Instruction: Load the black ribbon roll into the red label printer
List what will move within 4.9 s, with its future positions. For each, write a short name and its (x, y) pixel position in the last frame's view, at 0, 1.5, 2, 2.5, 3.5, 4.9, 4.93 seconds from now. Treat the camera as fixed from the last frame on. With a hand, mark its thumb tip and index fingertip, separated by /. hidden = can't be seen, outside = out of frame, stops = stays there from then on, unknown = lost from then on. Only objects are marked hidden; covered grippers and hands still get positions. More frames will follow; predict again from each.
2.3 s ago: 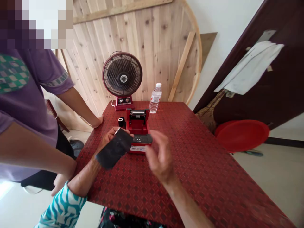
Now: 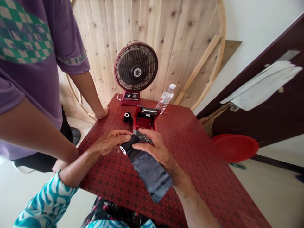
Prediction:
black ribbon roll: (129, 145) (143, 128) (144, 131) (145, 132) (149, 133) hidden hidden
red label printer: (144, 125) (144, 125) (144, 125) (144, 125) (144, 125) (147, 134) (147, 134)
left hand: (131, 137)/(135, 138) (142, 125)/(145, 124) (139, 126)/(143, 127) unknown
right hand: (139, 151)/(132, 146) (180, 133)/(176, 130) (175, 136)/(171, 133) (174, 138)/(169, 136) (157, 150)/(152, 141) (162, 141)/(156, 131) (162, 141)/(156, 132)

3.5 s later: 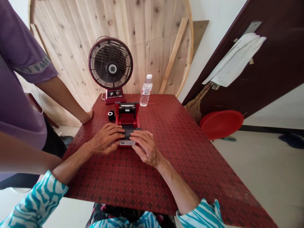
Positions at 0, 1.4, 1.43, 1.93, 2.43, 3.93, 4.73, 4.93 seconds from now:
left hand: (118, 143)/(126, 138) (117, 134)/(121, 126) (116, 133)/(121, 126) (115, 123)/(113, 121) (119, 126)/(114, 122) (116, 130)/(113, 127) (130, 126)/(132, 124) (130, 128)/(132, 125)
right hand: (136, 144)/(130, 137) (141, 134)/(135, 126) (141, 134)/(135, 126) (142, 132)/(136, 127) (141, 134)/(136, 127) (144, 130)/(141, 125) stops

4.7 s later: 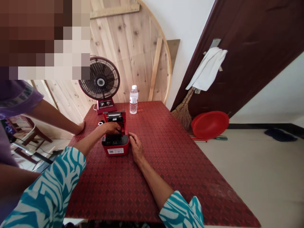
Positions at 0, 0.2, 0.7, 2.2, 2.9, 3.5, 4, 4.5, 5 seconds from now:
black ribbon roll: (115, 132) (114, 133) (93, 126) (99, 147) stops
black ribbon roll: (101, 124) (101, 124) (101, 124) (94, 129) (95, 131) (92, 131) (95, 132) (114, 131) (116, 136)
left hand: (118, 135)/(119, 132) (118, 136)/(120, 133) (95, 127)/(95, 120) (90, 125)/(94, 121) (90, 131)/(96, 123) (88, 129)/(94, 124) (95, 132)/(98, 122) (115, 132)/(119, 127) (115, 132)/(120, 130)
right hand: (131, 137)/(128, 134) (130, 137)/(128, 134) (130, 138)/(128, 134) (130, 136)/(131, 129) (105, 121)/(109, 116) (97, 127)/(101, 119) (112, 126)/(114, 118) (129, 142)/(127, 135) (143, 138)/(142, 134)

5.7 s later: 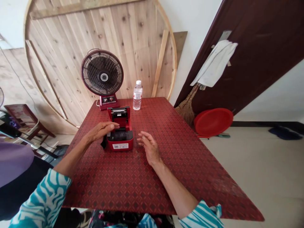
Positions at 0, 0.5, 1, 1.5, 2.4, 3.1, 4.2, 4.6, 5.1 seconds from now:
left hand: (115, 127)/(120, 126) (120, 145)/(122, 138) (118, 148)/(122, 140) (118, 149)/(122, 140) (107, 134)/(105, 136) (109, 134)/(105, 136) (109, 135)/(104, 137) (101, 126)/(98, 127) (119, 130)/(124, 130)
right hand: (143, 137)/(142, 133) (140, 119)/(139, 114) (125, 108)/(124, 104) (130, 133)/(125, 126) (140, 129)/(138, 124) (135, 131)/(132, 127) stops

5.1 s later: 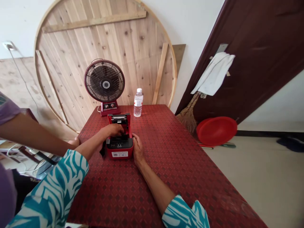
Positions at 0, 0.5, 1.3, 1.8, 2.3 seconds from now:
black ribbon roll: (103, 149) (103, 149) (103, 149) (99, 137) hidden
black ribbon roll: (120, 135) (119, 131) (101, 128) stops
left hand: (119, 137)/(123, 138) (117, 136)/(123, 131) (102, 131)/(100, 125) (100, 140)/(99, 134) unknown

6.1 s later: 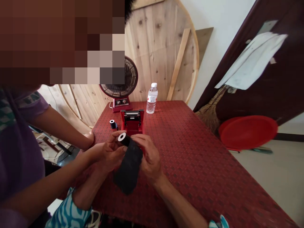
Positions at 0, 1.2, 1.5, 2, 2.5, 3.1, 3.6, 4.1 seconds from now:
black ribbon roll: (125, 140) (129, 145) (129, 137) (127, 126) (135, 133) stops
right hand: (134, 151)/(130, 140) (138, 143)/(136, 143) (145, 135)/(142, 133) (151, 138)/(149, 138) (154, 162)/(147, 162) (153, 160)/(147, 160) (154, 159)/(147, 160) (150, 160)/(145, 162)

